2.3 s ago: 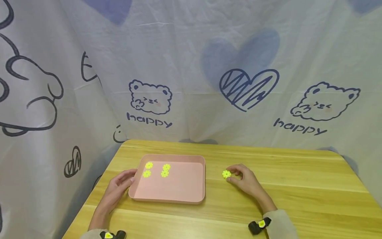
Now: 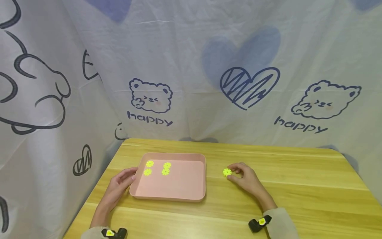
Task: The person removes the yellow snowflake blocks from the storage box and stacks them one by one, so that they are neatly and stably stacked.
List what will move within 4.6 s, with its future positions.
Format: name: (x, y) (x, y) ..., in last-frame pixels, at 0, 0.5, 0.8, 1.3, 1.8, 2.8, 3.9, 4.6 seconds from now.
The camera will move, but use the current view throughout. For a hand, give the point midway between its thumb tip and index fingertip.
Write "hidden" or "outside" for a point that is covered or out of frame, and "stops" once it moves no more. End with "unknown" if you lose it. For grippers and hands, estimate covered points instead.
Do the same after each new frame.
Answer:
yellow snowflake block: (165, 172) (165, 172) (165, 172) (165, 172) (165, 172) (165, 172) (170, 174) (180, 172)
right hand: (224, 169) (226, 168) (227, 164) (215, 163) (193, 163) (167, 165) (170, 170) (180, 169)

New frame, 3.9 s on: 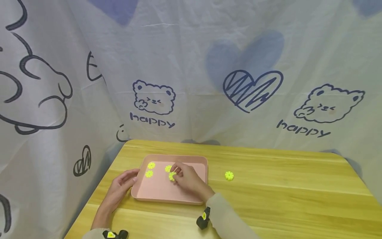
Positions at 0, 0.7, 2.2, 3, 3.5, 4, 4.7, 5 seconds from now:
yellow snowflake block: (172, 176) (182, 174) (208, 174) (222, 172) (228, 171) (232, 172) (230, 174) (229, 174)
right hand: (172, 172) (181, 171) (205, 171) (219, 169) (224, 168) (228, 170) stops

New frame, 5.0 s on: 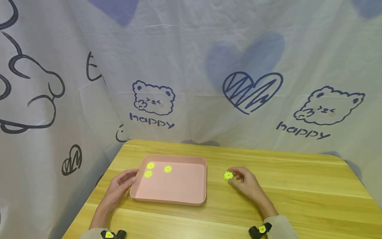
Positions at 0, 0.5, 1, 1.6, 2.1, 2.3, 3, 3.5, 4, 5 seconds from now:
right hand: (225, 173) (224, 173) (224, 173) (224, 173) (224, 173) (225, 173) (220, 167) (194, 167) (178, 163) (167, 166)

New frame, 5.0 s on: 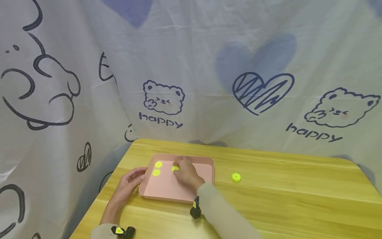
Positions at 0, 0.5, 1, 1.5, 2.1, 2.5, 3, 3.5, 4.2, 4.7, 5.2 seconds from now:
yellow snowflake block: (175, 169) (176, 173) (183, 173) (192, 171) (206, 173) (213, 173) (225, 172) (233, 172) (237, 173) stops
right hand: (174, 165) (176, 171) (182, 169) (190, 169) (204, 170) (211, 170) (222, 170) (229, 169) (233, 171) stops

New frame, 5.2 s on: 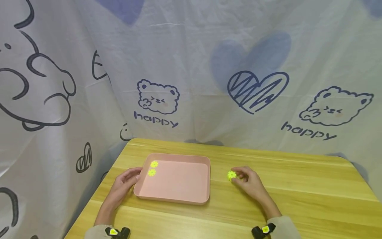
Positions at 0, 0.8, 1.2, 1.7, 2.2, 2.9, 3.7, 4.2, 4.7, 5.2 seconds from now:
right hand: (228, 172) (228, 172) (228, 172) (229, 173) (229, 172) (214, 168) (175, 165) (160, 162) (154, 163) (153, 166)

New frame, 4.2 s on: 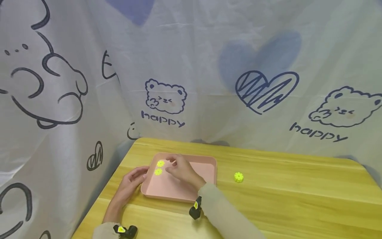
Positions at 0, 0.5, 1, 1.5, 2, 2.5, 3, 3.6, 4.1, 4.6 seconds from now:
yellow snowflake block: (161, 163) (161, 163) (160, 165) (162, 167) (162, 170) (167, 167) (175, 165) (182, 167) (190, 169) (200, 170)
right hand: (166, 161) (161, 162) (160, 165) (162, 166) (162, 167) (167, 164) (174, 161) (181, 165) (189, 167) (198, 168)

